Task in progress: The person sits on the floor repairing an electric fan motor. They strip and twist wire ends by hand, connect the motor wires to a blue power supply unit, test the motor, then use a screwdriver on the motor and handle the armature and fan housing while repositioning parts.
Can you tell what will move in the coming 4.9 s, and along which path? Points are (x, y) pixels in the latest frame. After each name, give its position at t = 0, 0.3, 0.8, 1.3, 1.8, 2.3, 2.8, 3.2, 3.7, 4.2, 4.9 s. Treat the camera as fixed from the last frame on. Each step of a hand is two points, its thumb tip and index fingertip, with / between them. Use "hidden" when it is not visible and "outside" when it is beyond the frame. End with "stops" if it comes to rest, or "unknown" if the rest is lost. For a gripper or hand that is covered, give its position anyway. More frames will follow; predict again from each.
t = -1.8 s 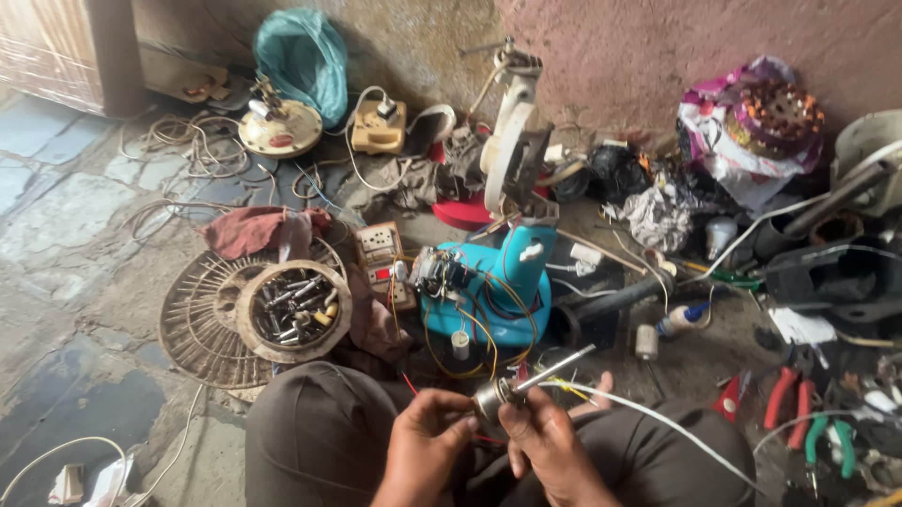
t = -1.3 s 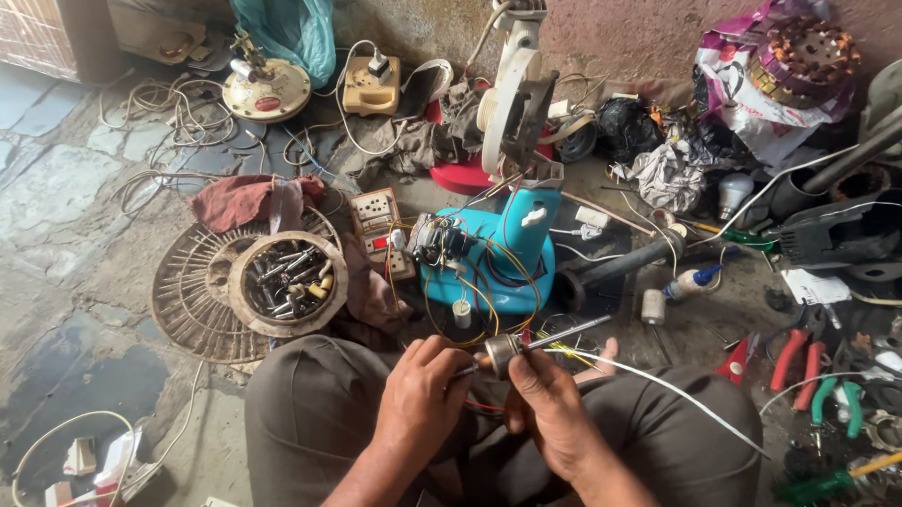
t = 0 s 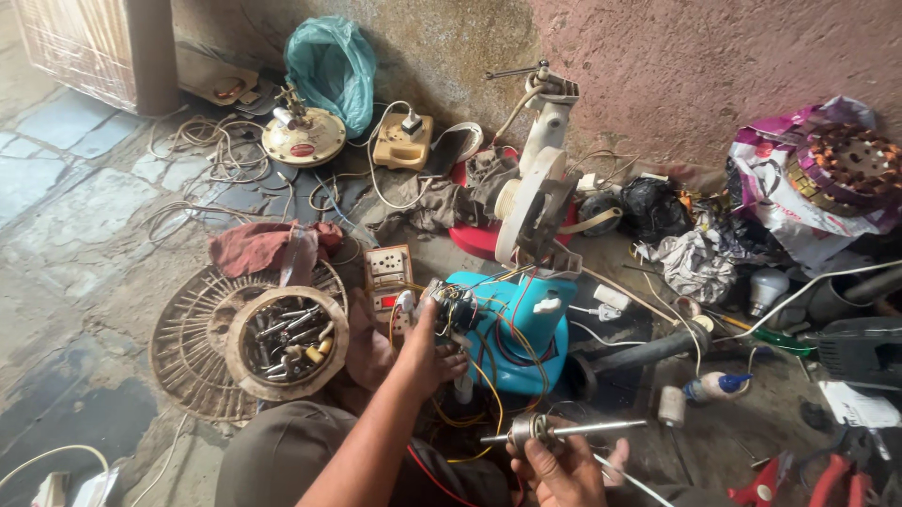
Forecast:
metal rotor with shaft: (531, 431) (528, 438) outside (657, 425) (621, 383) (558, 398) (508, 394) (494, 368) (482, 365) (483, 364) (477, 335)
fan motor stator with copper windings: (452, 308) (458, 312) (468, 331) (492, 373) (493, 375) (483, 376) (486, 383) (477, 373) (481, 371) (483, 369) (459, 332)
left hand: (429, 296)/(430, 311) (436, 284)/(461, 301) (494, 371)/(431, 293) (527, 405)/(452, 339) (525, 399)/(459, 333) (516, 403)/(442, 338) (503, 403)/(447, 356) (517, 401)/(453, 330) (528, 406)/(454, 328) (529, 406)/(455, 324) (491, 367)/(440, 292)
right hand: (535, 445)/(540, 419) (536, 452)/(541, 427) outside/(577, 497) (655, 470)/(684, 393) (632, 405)/(631, 358) (546, 436)/(581, 375) (478, 420)/(533, 364) (482, 400)/(511, 333) (521, 363)/(521, 337) (512, 366)/(507, 349) (598, 458)/(618, 433)

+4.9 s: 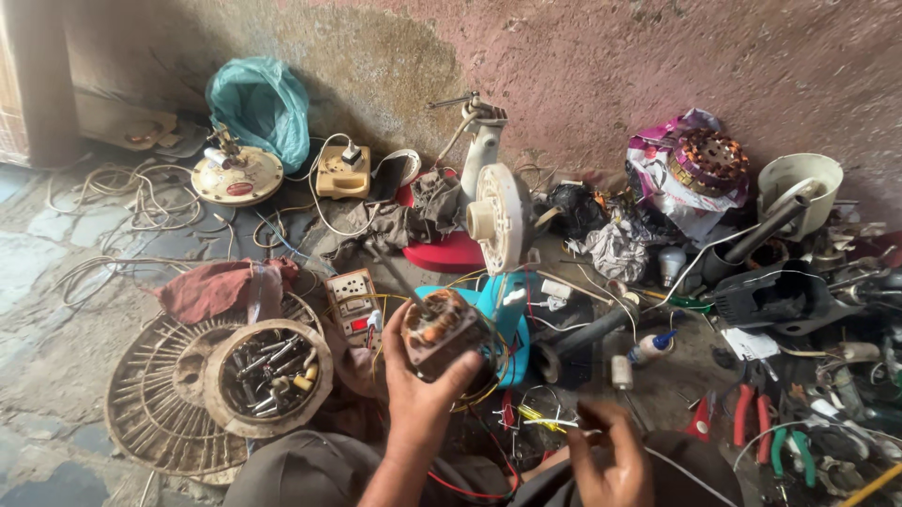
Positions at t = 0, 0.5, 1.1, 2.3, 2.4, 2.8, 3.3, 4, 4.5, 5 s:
metal rotor with shaft: (462, 330) (454, 318) hidden (503, 331) (511, 332) (508, 332) (505, 329) stops
fan motor stator with copper windings: (444, 332) (481, 343) (478, 352) (509, 352) (513, 355) (512, 354) (508, 353) (508, 351) (509, 352) (515, 348)
small oil bottle with blue nozzle: (651, 346) (651, 346) hidden (657, 325) (674, 279) (582, 247) (584, 269) (579, 296) (676, 375) (695, 369)
left hand: (476, 359)/(415, 303) (486, 351)/(452, 321) (520, 379)/(448, 317) (540, 384)/(476, 314) (551, 386)/(486, 319) (549, 383)/(473, 322) (546, 382)/(469, 320) (545, 380)/(470, 320) (545, 380)/(471, 317) (558, 369)/(476, 318)
right hand: (572, 427)/(584, 400) (479, 448)/(517, 346) (606, 360)/(631, 315) (639, 308)/(649, 300) (662, 266)/(669, 253) (613, 251)/(576, 220) (619, 274)/(576, 246) (605, 305)/(582, 273) (654, 367)/(677, 358) (597, 412)/(620, 329)

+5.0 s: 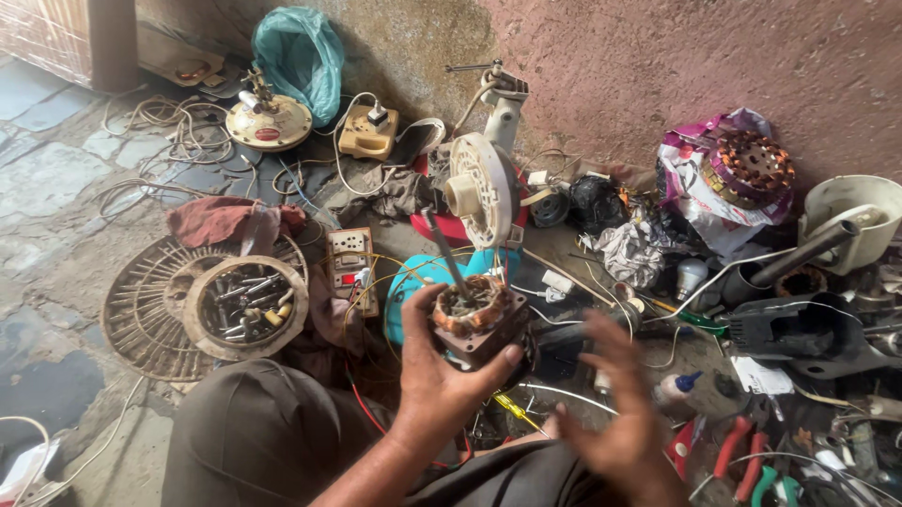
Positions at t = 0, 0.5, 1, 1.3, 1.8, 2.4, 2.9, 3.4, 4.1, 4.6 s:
metal rotor with shaft: (469, 300) (540, 293) (578, 266) (527, 283) (537, 289) (525, 252) (520, 226) hidden hidden hidden
fan motor stator with copper windings: (478, 323) (536, 328) (582, 300) (540, 311) (546, 317) (541, 283) (539, 261) (515, 220) (514, 209) (503, 193)
table fan with white round housing and blue base: (482, 190) (482, 190) (487, 179) (489, 179) (486, 182) (495, 176) (506, 187) (502, 184) (500, 175) (498, 170)
left hand: (516, 351)/(446, 287) (487, 292)/(466, 264) (453, 188)/(475, 142) (454, 181)/(478, 148) (479, 280)/(483, 264) (468, 139)/(485, 151) (472, 158)/(488, 159) (470, 166)/(486, 164) (513, 247)/(485, 148) (517, 201)/(483, 154)
right hand: (558, 406)/(598, 326) (540, 367)/(563, 290) (628, 315)/(588, 277) (567, 315)/(540, 290) (581, 326)/(549, 303) (564, 276)/(532, 265) (580, 236)/(539, 242) (549, 202)/(521, 207) (506, 258)/(540, 161) (535, 231)/(521, 144)

